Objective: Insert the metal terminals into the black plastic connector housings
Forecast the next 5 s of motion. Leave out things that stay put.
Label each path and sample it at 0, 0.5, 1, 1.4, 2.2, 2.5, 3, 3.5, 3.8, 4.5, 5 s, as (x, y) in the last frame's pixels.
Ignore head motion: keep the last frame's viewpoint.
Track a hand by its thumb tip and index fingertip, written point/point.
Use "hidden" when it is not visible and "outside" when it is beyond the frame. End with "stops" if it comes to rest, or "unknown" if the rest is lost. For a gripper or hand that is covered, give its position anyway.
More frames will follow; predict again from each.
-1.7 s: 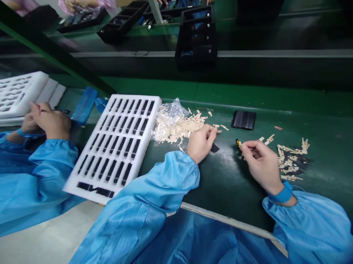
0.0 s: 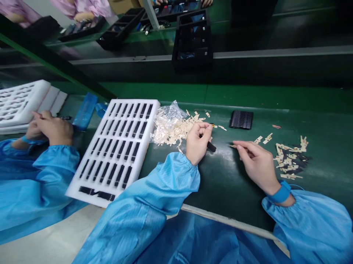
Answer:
black plastic connector housing: (211, 147) (221, 162) (227, 172) (227, 140) (233, 148) (233, 148) (233, 148) (233, 148) (233, 148) (232, 146) (227, 140)
black and gold terminal strip: (233, 146) (236, 146) (249, 141) (247, 139) (240, 152) (241, 152) (240, 152) (241, 152) (241, 152) (237, 150) (234, 140)
left hand: (214, 127)/(212, 129) (231, 148)/(229, 145) (232, 157)/(238, 151) (225, 140)/(227, 135) (231, 155)/(238, 146) (232, 155)/(238, 146) (232, 155)/(238, 146) (233, 155)/(238, 146) (233, 155)/(238, 146) (233, 151)/(234, 147) (233, 143)/(226, 143)
right hand: (239, 147)/(234, 144) (240, 145)/(236, 154) (252, 139)/(251, 142) (248, 141)/(250, 142) (237, 153)/(239, 154) (236, 152)/(239, 154) (236, 152)/(238, 153) (236, 152)/(238, 153) (236, 153)/(239, 154) (238, 153)/(242, 147) (251, 147)/(250, 145)

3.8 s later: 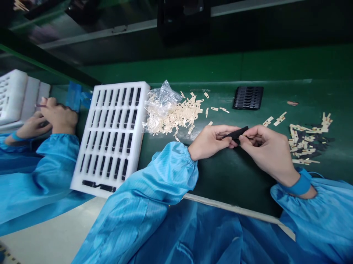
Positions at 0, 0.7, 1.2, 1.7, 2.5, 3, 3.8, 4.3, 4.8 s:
black plastic connector housing: (237, 133) (233, 132) (225, 126) (233, 131) (250, 131) (249, 130) (252, 134) (251, 135) (252, 138)
black and gold terminal strip: (246, 137) (242, 135) (238, 125) (241, 129) (245, 132) (247, 130) hidden hidden hidden
left hand: (237, 142)/(243, 131) (237, 137)/(238, 132) (237, 127)/(229, 128) (237, 138)/(237, 128) (235, 139)/(238, 130) (238, 137)/(239, 129) (241, 139)/(243, 129) (237, 140)/(245, 125) (239, 141)/(246, 128)
right hand: (241, 139)/(243, 139) (242, 139)/(247, 131) (259, 131)/(258, 129) (243, 134)/(243, 129) (245, 135)/(247, 138) (252, 129)/(255, 126) (247, 134)/(248, 136) (247, 137)/(246, 137) (258, 129)/(257, 133)

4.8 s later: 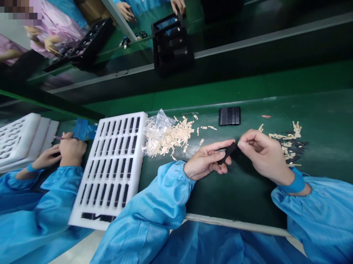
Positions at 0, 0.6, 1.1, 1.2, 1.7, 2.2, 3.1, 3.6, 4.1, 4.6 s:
black plastic connector housing: (228, 152) (228, 152) (227, 154) (227, 156) (230, 165) (229, 151) (281, 83) stops
black plastic connector housing: hidden hidden hidden hidden hidden hidden hidden hidden (223, 142) (216, 143)
black and gold terminal strip: (251, 132) (251, 132) (251, 132) (251, 132) (251, 132) (251, 132) (251, 132) (251, 132) (247, 136) (246, 137)
left hand: (226, 154)/(233, 141) (227, 155)/(233, 141) (226, 155)/(231, 146) (226, 157)/(229, 151) (227, 163)/(227, 161) (227, 154)/(226, 149) (226, 136)/(227, 136) (224, 128)/(225, 129) (223, 147)/(224, 136) (224, 144)/(224, 142)
right hand: (239, 142)/(240, 145) (239, 142)/(241, 146) (234, 146)/(229, 146) (233, 150)/(227, 151) (237, 148)/(231, 162) (229, 152)/(223, 143) (247, 130)/(240, 127) (259, 124)/(258, 127) (252, 133)/(253, 134) (254, 133)/(255, 136)

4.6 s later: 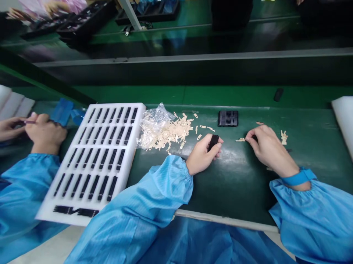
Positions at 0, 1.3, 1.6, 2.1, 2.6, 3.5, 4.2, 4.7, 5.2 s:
black plastic connector housing: (213, 142) (213, 147) (204, 138) (210, 142) (207, 138) (212, 144) (219, 149) (217, 149) (216, 148)
black and gold terminal strip: (241, 139) (222, 144) (229, 140) (232, 139) (228, 139) (224, 145) (225, 152) hidden hidden
left hand: (221, 144)/(221, 143) (216, 151)/(221, 149) (205, 140)/(209, 140) (207, 144)/(214, 133) (208, 141)/(212, 133) (219, 146)/(219, 146) (223, 155)/(227, 148) unknown
right hand: (248, 137)/(248, 140) (226, 150)/(223, 148) (233, 143)/(232, 141) (236, 140)/(236, 138) (232, 142)/(233, 139) (228, 147)/(227, 147) unknown

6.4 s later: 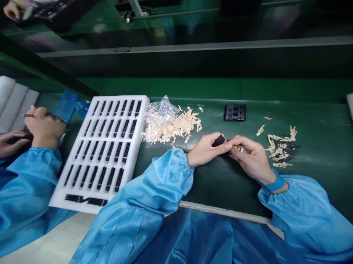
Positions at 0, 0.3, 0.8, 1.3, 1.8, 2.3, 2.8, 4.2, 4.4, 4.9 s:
black plastic connector housing: (218, 141) (216, 138) (217, 137) (207, 131) (224, 140) (225, 141) (225, 141) (220, 138) (220, 138) (225, 135)
black and gold terminal strip: (236, 148) (239, 142) (249, 126) (244, 130) (233, 142) (232, 145) (233, 145) (232, 139) (231, 140) (235, 141)
left hand: (237, 146)/(223, 147) (234, 141)/(226, 143) (231, 141)/(230, 142) (209, 124)/(216, 123) (225, 144)/(227, 138) (228, 150)/(231, 139) (227, 149)/(231, 138) (231, 141)/(224, 143) (232, 141)/(225, 143) (227, 140)/(228, 131)
right hand: (232, 149)/(228, 146) (237, 138)/(238, 141) (252, 128)/(252, 131) (246, 130)/(249, 133) (233, 142)/(237, 144) (231, 145)/(235, 147) (231, 145)/(235, 148) (241, 134)/(242, 133) (231, 144)/(233, 142) (234, 141)/(239, 142)

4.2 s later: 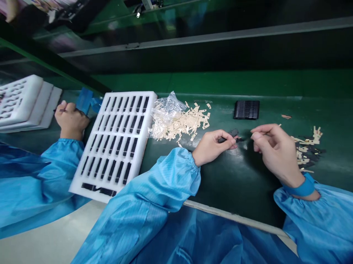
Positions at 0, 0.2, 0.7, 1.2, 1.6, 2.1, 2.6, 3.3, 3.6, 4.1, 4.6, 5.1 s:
black plastic connector housing: (227, 137) (228, 137) (233, 134) (237, 140) (237, 140) (237, 140) (237, 140) (236, 141) (233, 137) (234, 137) (236, 140) (238, 139)
black and gold terminal strip: (241, 139) (240, 140) (244, 141) (245, 143) (247, 143) (246, 143) (247, 144) (244, 143) (243, 138) (241, 135) hidden hidden
left hand: (240, 141)/(232, 143) (241, 141)/(233, 142) (236, 140)/(237, 130) (238, 147)/(243, 136) (238, 147)/(243, 136) (238, 148)/(244, 136) (237, 148)/(243, 136) (241, 146)/(242, 138) (240, 141)/(237, 135) (238, 141)/(234, 136) (239, 148)/(234, 145) (237, 145)/(238, 141)
right hand: (251, 134)/(253, 133) (240, 144)/(242, 142) (244, 141)/(248, 143) (241, 144)/(246, 147) (241, 144)/(246, 147) (241, 144)/(245, 146) (241, 144)/(245, 147) (240, 144)/(244, 148) (250, 138)/(255, 134) (246, 139)/(246, 136) (243, 143)/(244, 146) (243, 142)/(246, 146)

